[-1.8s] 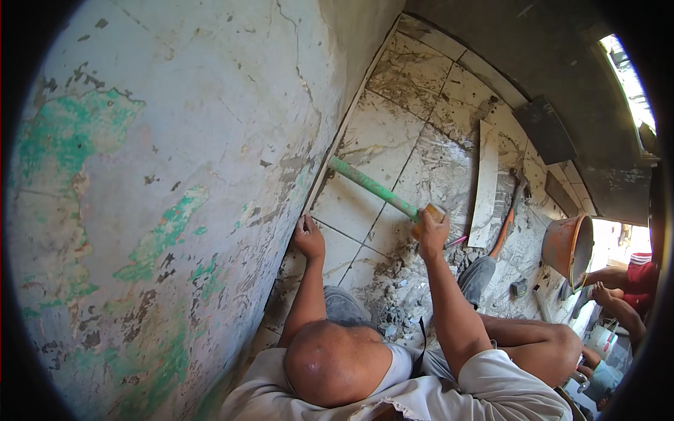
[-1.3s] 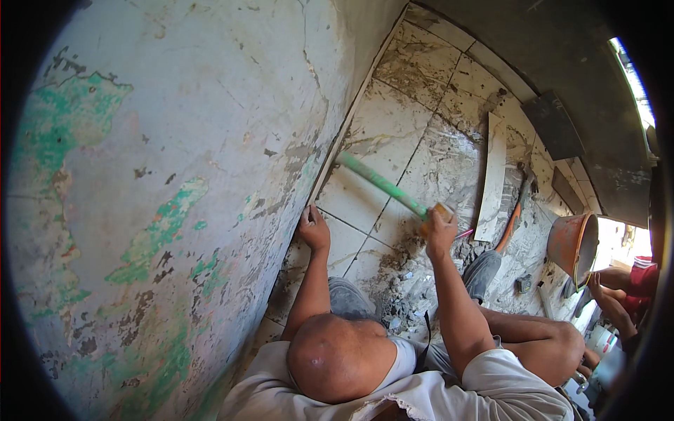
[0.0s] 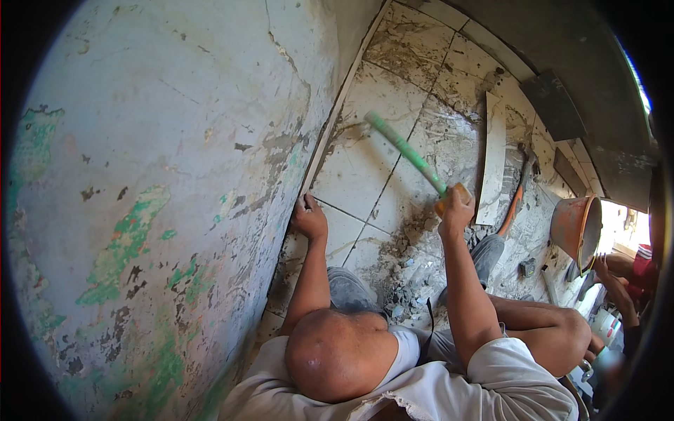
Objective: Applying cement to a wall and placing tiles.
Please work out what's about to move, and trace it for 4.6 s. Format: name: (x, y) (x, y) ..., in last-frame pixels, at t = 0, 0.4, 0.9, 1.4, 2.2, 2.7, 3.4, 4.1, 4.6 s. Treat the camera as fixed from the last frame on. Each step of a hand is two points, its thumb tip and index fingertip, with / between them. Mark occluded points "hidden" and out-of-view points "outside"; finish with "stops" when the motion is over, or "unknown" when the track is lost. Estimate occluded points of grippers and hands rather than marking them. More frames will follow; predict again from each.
green-handled mallet with amber head: (416, 161) (412, 160) (403, 183) (380, 191) (416, 158) (393, 185) (416, 218) stops
left hand: (307, 193)/(306, 198) (306, 193)/(306, 197) (306, 192)/(306, 196) (307, 192)/(306, 195) (304, 194)/(303, 196) (302, 194)/(301, 197) (301, 197)/(298, 198) (295, 205)/(293, 207) (296, 204)/(293, 205)
right hand: (447, 185)/(452, 186) (445, 181)/(453, 179) (432, 198)/(442, 192) (422, 203)/(431, 196) (438, 180)/(449, 173) (424, 190)/(433, 181) (366, 91)/(368, 84) (337, 79)/(344, 83) (342, 86)/(343, 88)

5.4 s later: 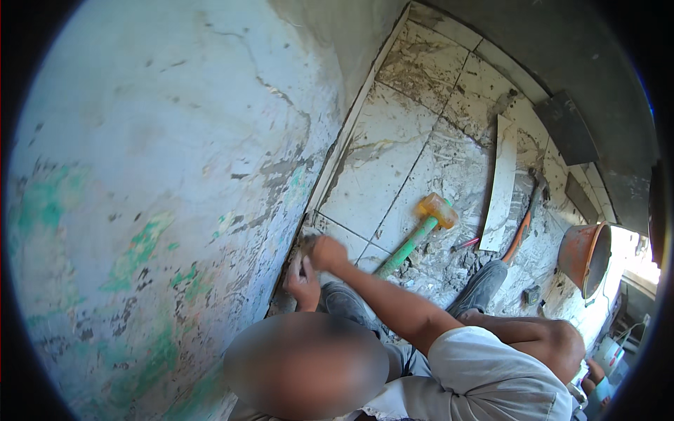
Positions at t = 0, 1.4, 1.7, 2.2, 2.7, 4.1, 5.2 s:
left hand: (304, 258)/(297, 251) (307, 287)/(299, 279) (284, 303)/(276, 296) (175, 381)/(158, 377) (138, 386)/(122, 399) (166, 411)/(139, 405) (154, 384)/(128, 405)
right hand: (307, 247)/(311, 240) (318, 193)/(319, 188) (297, 288)/(295, 289) (347, 173)/(351, 160) (323, 176)/(326, 153) (321, 219)/(333, 175) (363, 83)/(374, 81)

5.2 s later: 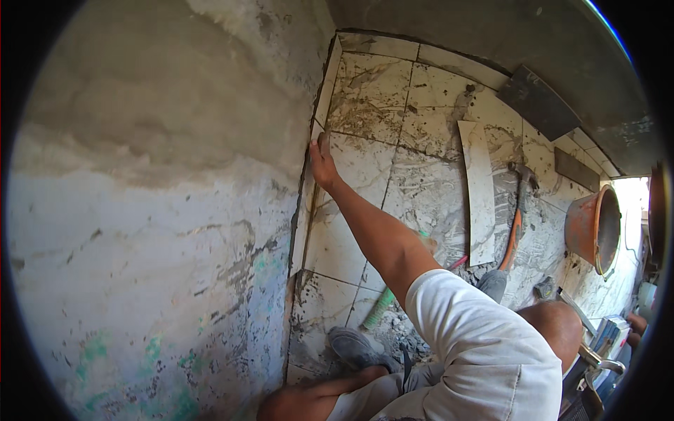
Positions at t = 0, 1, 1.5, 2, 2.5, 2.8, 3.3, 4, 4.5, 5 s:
dark rectangular tile with brown back: (538, 102) (538, 102) (529, 106) (539, 114) (403, 259) (382, 282) (351, 254) (349, 255) (336, 267) (337, 267)
right hand: (313, 140)/(326, 129) (354, 131)/(362, 132) (544, 113)/(551, 102) (562, 111)/(559, 112) (434, 224)/(428, 237) (443, 276)/(430, 231) (367, 263)/(377, 250) (364, 270)/(373, 259) (354, 278)/(362, 272) (356, 281)/(362, 271)

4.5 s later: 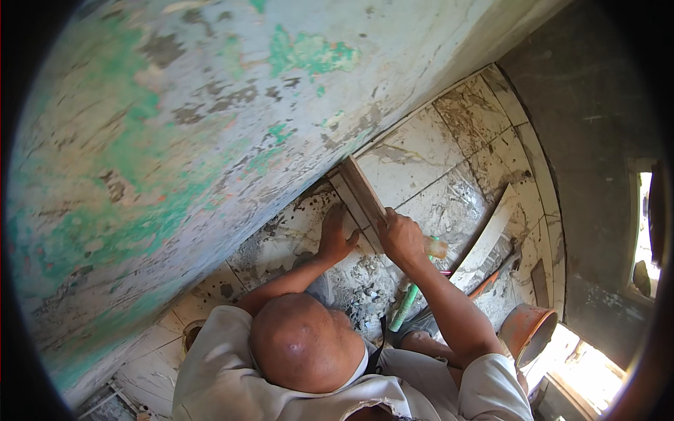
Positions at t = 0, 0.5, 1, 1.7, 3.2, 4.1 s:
dark rectangular tile with brown back: (365, 200) (361, 202) (361, 204) (358, 206) (360, 207) (465, 138)
left hand: (356, 230)/(343, 205) (347, 202)/(332, 180) (342, 196)/(330, 174) (334, 195)/(328, 175) (340, 191)/(332, 172) (321, 235)/(318, 214)
right hand: (380, 220)/(387, 220) (377, 223)/(385, 219) (378, 221)/(386, 219) (377, 224)/(385, 223) (375, 219)/(383, 219) (468, 142)/(473, 139)

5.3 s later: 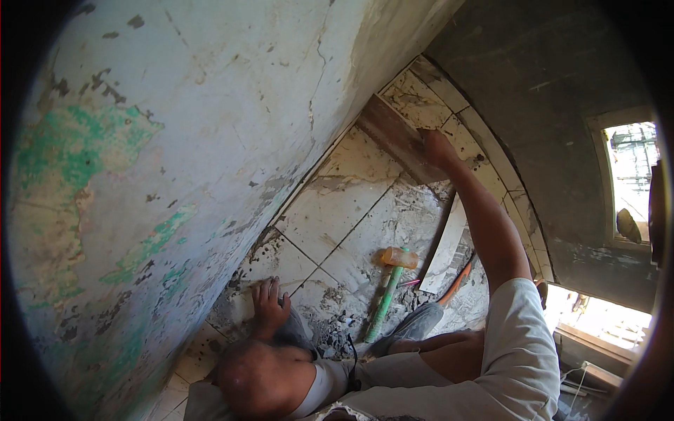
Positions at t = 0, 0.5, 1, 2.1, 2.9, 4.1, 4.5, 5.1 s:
green-handled mallet with amber head: (390, 289) (390, 289) (390, 289) (390, 289) (390, 289) (431, 182) (401, 179) (385, 202)
dark rectangular tile with brown back: (402, 141) (402, 139) (401, 138) (479, 193) (477, 205) (485, 206) stops
left hand: (285, 296)/(276, 279) (285, 296)/(276, 278) (284, 296)/(275, 278) (323, 173)/(331, 154) (321, 139)/(330, 126) (318, 162)/(321, 147) (318, 163)/(321, 148) (312, 224)/(312, 205)
right hand: (412, 144)/(417, 137) (412, 142)/(418, 134) (412, 142)/(418, 134) (494, 193)/(491, 192) (490, 211)/(487, 214) (446, 194)/(461, 199) (404, 197)/(422, 208) (402, 230)/(406, 223)

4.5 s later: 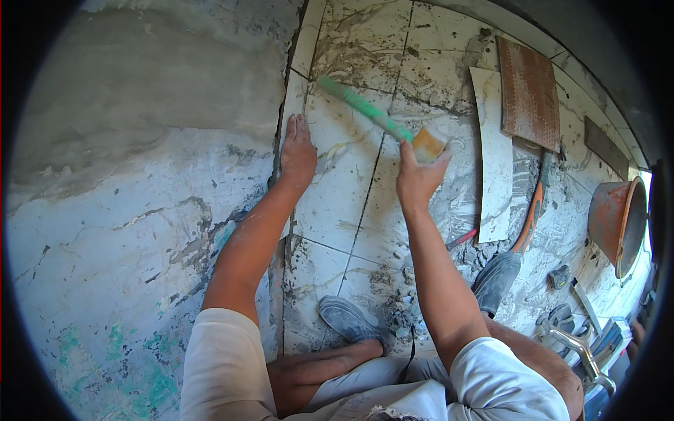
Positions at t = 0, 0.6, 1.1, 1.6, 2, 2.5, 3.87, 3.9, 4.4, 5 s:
green-handled mallet with amber head: (384, 120) (388, 154) (359, 229) (350, 273) (367, 250) (360, 149) (407, 107) (413, 107) (420, 105) (420, 105)
long white skirting tile strip: (290, 121) (290, 121) (290, 121) (290, 121) (290, 121) (290, 121) (290, 121) (290, 121) (290, 121) (286, 183)
left hand: (306, 149)/(302, 132) (329, 214)/(320, 195) (328, 272)/(314, 259) (315, 301)/(302, 287) (301, 285)/(289, 263) (295, 215)/(293, 193) (310, 199)/(302, 178) (313, 188)/(304, 168) (319, 204)/(316, 200) (287, 238)/(290, 234)
right hand: (401, 140)/(440, 138) (420, 180)/(431, 164) (417, 261)/(398, 240) (404, 289)/(387, 279) (421, 278)/(402, 261) (344, 203)/(360, 182) (407, 174)/(406, 147) (416, 168)/(414, 141) (347, 148)/(358, 125) (294, 117)/(306, 103)

